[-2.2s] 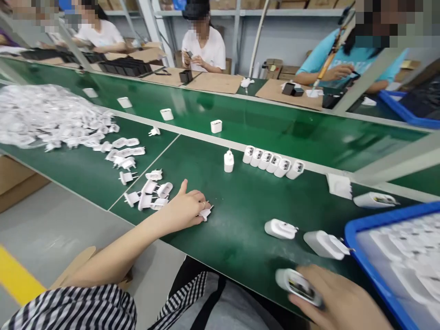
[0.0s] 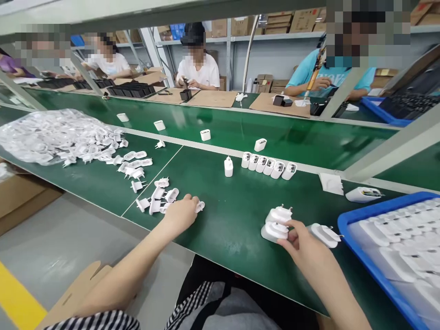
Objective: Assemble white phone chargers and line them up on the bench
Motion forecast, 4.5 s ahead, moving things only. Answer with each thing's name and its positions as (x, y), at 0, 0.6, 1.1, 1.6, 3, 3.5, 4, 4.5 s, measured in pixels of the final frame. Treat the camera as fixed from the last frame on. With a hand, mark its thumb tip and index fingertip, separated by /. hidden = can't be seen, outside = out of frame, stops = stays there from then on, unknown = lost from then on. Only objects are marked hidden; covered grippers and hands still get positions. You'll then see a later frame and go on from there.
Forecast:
white charger body: hidden (309, 262) (315, 258) (322, 271) (250, 254) (252, 254) stops
white two-pin plug cap: (199, 206) (323, 264) (335, 263) (343, 276) (251, 255) (255, 254) (259, 253) (260, 255)
white charger body: (261, 144) (261, 144) (293, 144) (303, 160) hidden hidden hidden hidden
left hand: (192, 208)/(195, 203) (299, 261)/(289, 265) (294, 153)/(292, 143) (297, 165)/(299, 160) (245, 256)/(245, 246) (249, 260)/(249, 250) (248, 266)/(247, 254) (232, 245)/(237, 225)
right hand: (284, 238)/(285, 229) (313, 267)/(295, 241) (316, 266)/(310, 251) (325, 280)/(321, 267) (251, 252)/(252, 257) (256, 255)/(254, 256) (263, 259)/(257, 259) (261, 258)/(262, 258)

